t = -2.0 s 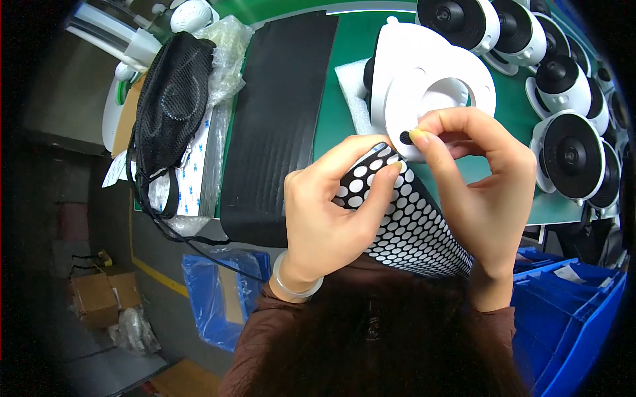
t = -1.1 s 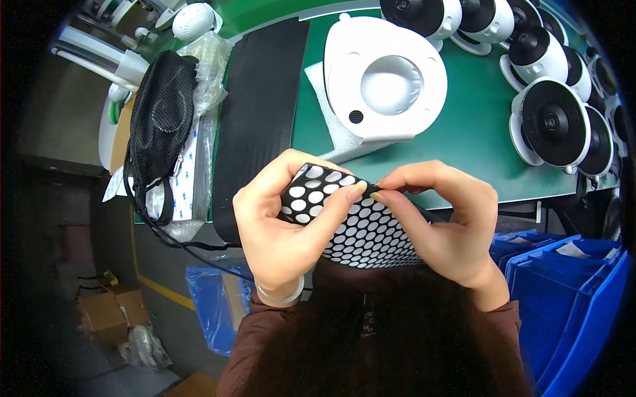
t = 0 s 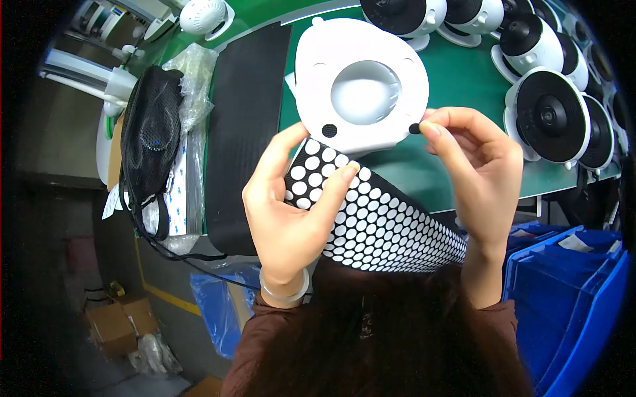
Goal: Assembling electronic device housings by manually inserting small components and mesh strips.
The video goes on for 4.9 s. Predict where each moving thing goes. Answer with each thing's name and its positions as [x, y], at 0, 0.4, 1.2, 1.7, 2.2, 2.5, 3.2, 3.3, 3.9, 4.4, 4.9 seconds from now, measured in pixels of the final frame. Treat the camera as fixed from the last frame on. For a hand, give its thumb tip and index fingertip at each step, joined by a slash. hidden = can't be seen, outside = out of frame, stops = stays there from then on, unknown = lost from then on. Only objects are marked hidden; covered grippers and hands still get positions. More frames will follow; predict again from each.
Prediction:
black sheet of adhesive pads with white dots: [368, 218] [371, 216] [373, 222] [360, 235] [359, 237] [358, 233] [374, 218] [373, 216] [371, 219] [344, 236] [349, 237]
small black round pad: hidden hidden hidden hidden [374, 192] [372, 189] [413, 80] [414, 77] [408, 78] [409, 68] [409, 68]
left hand: [348, 166]/[316, 119] [352, 166]/[326, 124] [351, 170]/[322, 128] [344, 192]/[326, 178] [341, 184]/[323, 181] [340, 180]/[323, 177] [338, 165]/[303, 105] [336, 163]/[302, 104] [337, 169]/[304, 103] [321, 191]/[295, 167] [326, 194]/[308, 181]
right hand: [430, 128]/[429, 119] [426, 125]/[427, 120] [426, 122]/[439, 125] [392, 207]/[399, 192] [391, 199]/[398, 191] [390, 194]/[396, 189] [439, 75]/[432, 74] [433, 74]/[425, 72] [430, 70]/[436, 51] [386, 211]/[394, 198] [381, 207]/[390, 199]

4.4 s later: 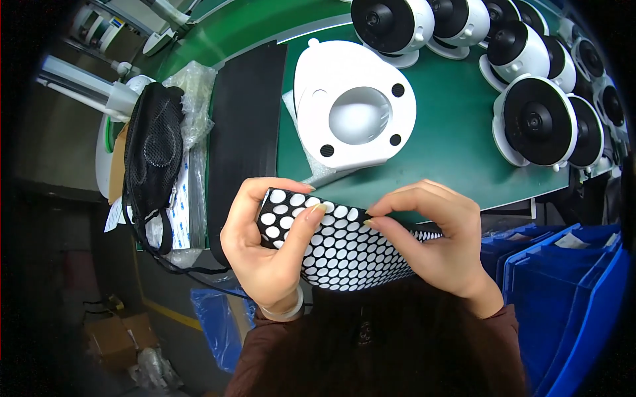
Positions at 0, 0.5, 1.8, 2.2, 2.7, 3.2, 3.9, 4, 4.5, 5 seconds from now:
black sheet of adhesive pads with white dots: [343, 246] [348, 247] [361, 230] [356, 228] [352, 230] [330, 233] [299, 236] [297, 236] [296, 231] [309, 233]
white round device housing with ring base: [355, 104] [355, 104] [354, 101] [358, 101] [359, 102] [381, 90] outside outside outside outside
white round device housing with ring base: hidden [172, 42] [172, 42] [172, 42] [172, 42] [172, 42] [172, 42] [172, 42] [194, 21] [202, 27]
small black round pad: [327, 151] [327, 151] [327, 151] [327, 151] [327, 151] [320, 116] hidden hidden hidden hidden
small black round pad: [397, 90] [397, 90] [397, 90] [397, 90] [397, 90] [413, 79] hidden hidden hidden hidden
small black round pad: hidden [365, 212] [334, 100] [336, 99] [331, 100] hidden hidden hidden hidden hidden
left hand: [320, 205]/[296, 185] [325, 209]/[309, 197] [333, 183]/[302, 122] [337, 186]/[305, 121] [336, 187]/[304, 123] [303, 185]/[282, 129] [271, 203]/[263, 174] [270, 206]/[262, 177] [274, 207]/[264, 179] [276, 198]/[264, 178]
right hand: [380, 222]/[388, 210] [376, 219]/[384, 211] [364, 94]/[366, 85] [360, 96]/[367, 84] [359, 89]/[362, 71] [336, 68]/[342, 61] [294, 3]/[297, 3] [317, 4]/[321, 5] [236, 31]/outside [201, 21]/outside

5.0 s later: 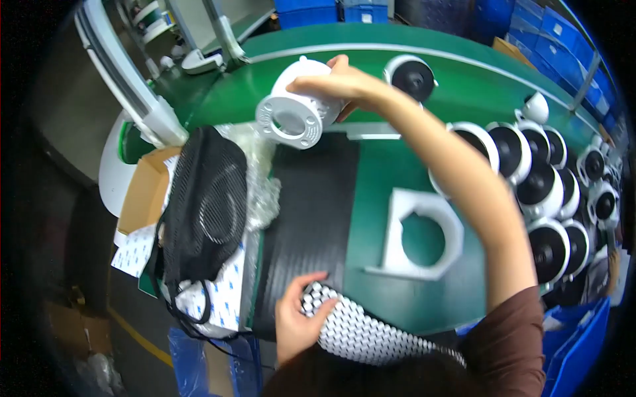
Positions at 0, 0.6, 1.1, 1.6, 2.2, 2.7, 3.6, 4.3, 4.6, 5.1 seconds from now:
black sheet of adhesive pads with white dots: [363, 332] [400, 349] [406, 342] [424, 340] [352, 313] [391, 325] [389, 339] [386, 336] [389, 335] [385, 318]
white round device housing with ring base: [301, 99] [438, 239] [440, 249] [440, 249] [440, 249] [440, 249] [440, 249] [440, 249] [440, 249] [449, 252]
small black round pad: hidden hidden hidden hidden hidden hidden hidden [416, 315] [419, 313] [471, 261]
left hand: [333, 298]/[323, 277] [385, 309]/[384, 301] [405, 317]/[409, 308] [416, 311]/[418, 264] [335, 302]/[311, 265] [401, 340]/[386, 307] [409, 335]/[397, 319] [415, 326]/[396, 312] [420, 327]/[397, 313] [403, 321]/[378, 258]
right hand: [293, 86]/[329, 70] [466, 197]/[468, 174] [435, 348]/[426, 334] [445, 316]/[444, 306] [435, 387]/[425, 387] [459, 330]/[462, 318] [437, 321]/[444, 315] [430, 322]/[438, 316] [432, 320]/[436, 311] [487, 271]/[486, 263]

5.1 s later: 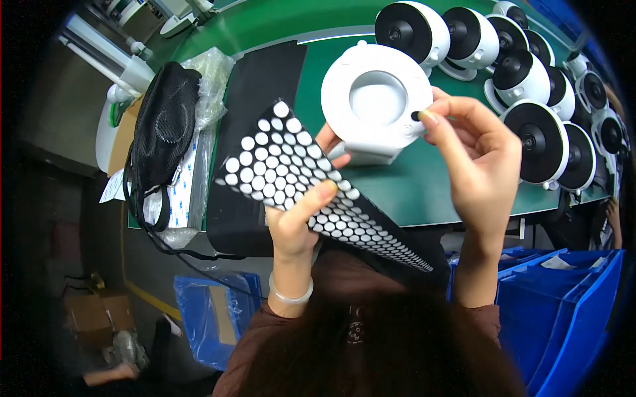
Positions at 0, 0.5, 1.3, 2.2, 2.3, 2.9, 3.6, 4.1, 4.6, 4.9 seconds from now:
black sheet of adhesive pads with white dots: [313, 189] [333, 174] [330, 175] [308, 196] [306, 198] [326, 202] [332, 202] [342, 175] [340, 175] [311, 194]
white round device housing with ring base: [376, 99] [391, 103] [391, 104] [395, 107] stops
small black round pad: [415, 116] [374, 135] [371, 136] stops
small black round pad: hidden hidden hidden hidden hidden [383, 201] [397, 207] [434, 138] stops
left hand: [327, 186]/[305, 125] [348, 180]/[348, 142] [350, 182]/[353, 146] [345, 204]/[293, 157] [350, 203]/[308, 163] [373, 200]/[349, 174] [366, 196]/[290, 151] [376, 173]/[355, 148] [376, 173]/[349, 144] [351, 195]/[299, 157]
right hand: [433, 120]/[432, 113] [403, 134]/[403, 126] [381, 134]/[384, 126] [388, 209]/[393, 197] [389, 210]/[394, 197] [396, 208]/[405, 198] [422, 198]/[427, 191] [446, 138]/[447, 136] [440, 138]/[447, 136] [443, 183]/[451, 174]

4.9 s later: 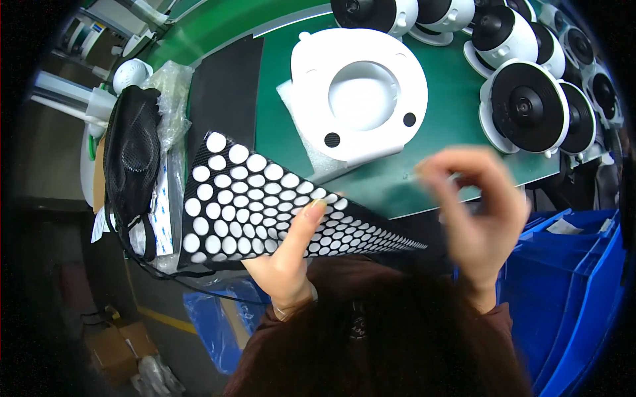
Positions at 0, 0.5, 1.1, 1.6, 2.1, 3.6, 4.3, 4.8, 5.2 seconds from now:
black sheet of adhesive pads with white dots: [278, 208] [280, 219] [282, 213] [284, 199] [298, 182] [273, 219] [282, 177] [286, 161] [278, 157]
small black round pad: hidden hidden [361, 197] [364, 198] [401, 69] [399, 60] [399, 60] [399, 60] hidden
small black round pad: hidden hidden hidden hidden hidden [359, 206] [395, 120] [323, 83] [323, 82]
left hand: [322, 202]/[259, 168] [324, 197]/[258, 171] [326, 194]/[202, 168] [317, 180]/[203, 154] [335, 173]/[242, 132] [294, 200]/[189, 185] [309, 165]/[252, 136] [306, 148]/[271, 122] [304, 146]/[273, 120]
right hand: [431, 172]/[439, 160] [376, 213]/[383, 202] [382, 203]/[385, 194] [385, 204]/[386, 196] [416, 64]/[417, 66] [379, 210]/[383, 200] [413, 123]/[421, 112] [349, 71]/[355, 66] [354, 43]/[356, 27]

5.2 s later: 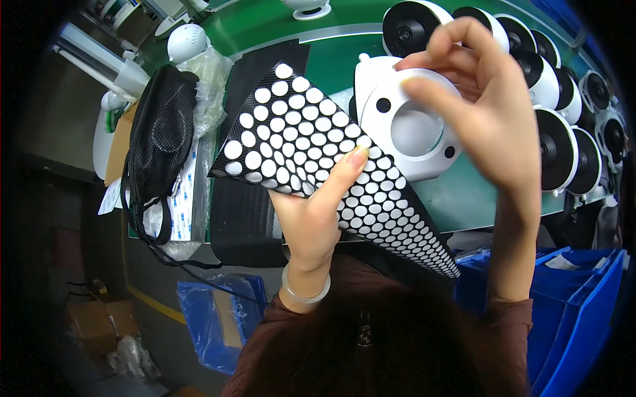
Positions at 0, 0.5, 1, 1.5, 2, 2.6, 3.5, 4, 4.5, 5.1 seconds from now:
black sheet of adhesive pads with white dots: [333, 164] [260, 204] [254, 204] [257, 209] [258, 205] [266, 199] [284, 211] [290, 218] [293, 197] [301, 175]
white round device housing with ring base: [407, 117] [309, 50] [277, 5] outside outside outside outside hidden hidden hidden
white round device housing with ring base: [188, 44] [188, 44] [188, 44] [188, 44] [214, 21] [404, 123] [399, 127] [399, 127] [399, 127] [401, 121]
small black round pad: hidden hidden hidden hidden hidden hidden hidden [393, 225] [422, 241] [372, 166]
left hand: [359, 158]/[333, 129] [243, 180]/[243, 160] [260, 202]/[273, 190] [267, 213]/[282, 197] [263, 200]/[263, 181] [275, 192]/[260, 161] [357, 230]/[317, 197] [370, 241]/[300, 198] [326, 208]/[300, 178] [319, 201]/[339, 164]
right hand: [416, 79]/[419, 64] outside [305, 13]/[302, 14] [252, 26]/[244, 4] [218, 15]/[248, 6] [404, 81]/[403, 73] [402, 226]/[410, 213] [406, 233]/[413, 219] [424, 226]/[433, 216] [390, 163]/[395, 160]

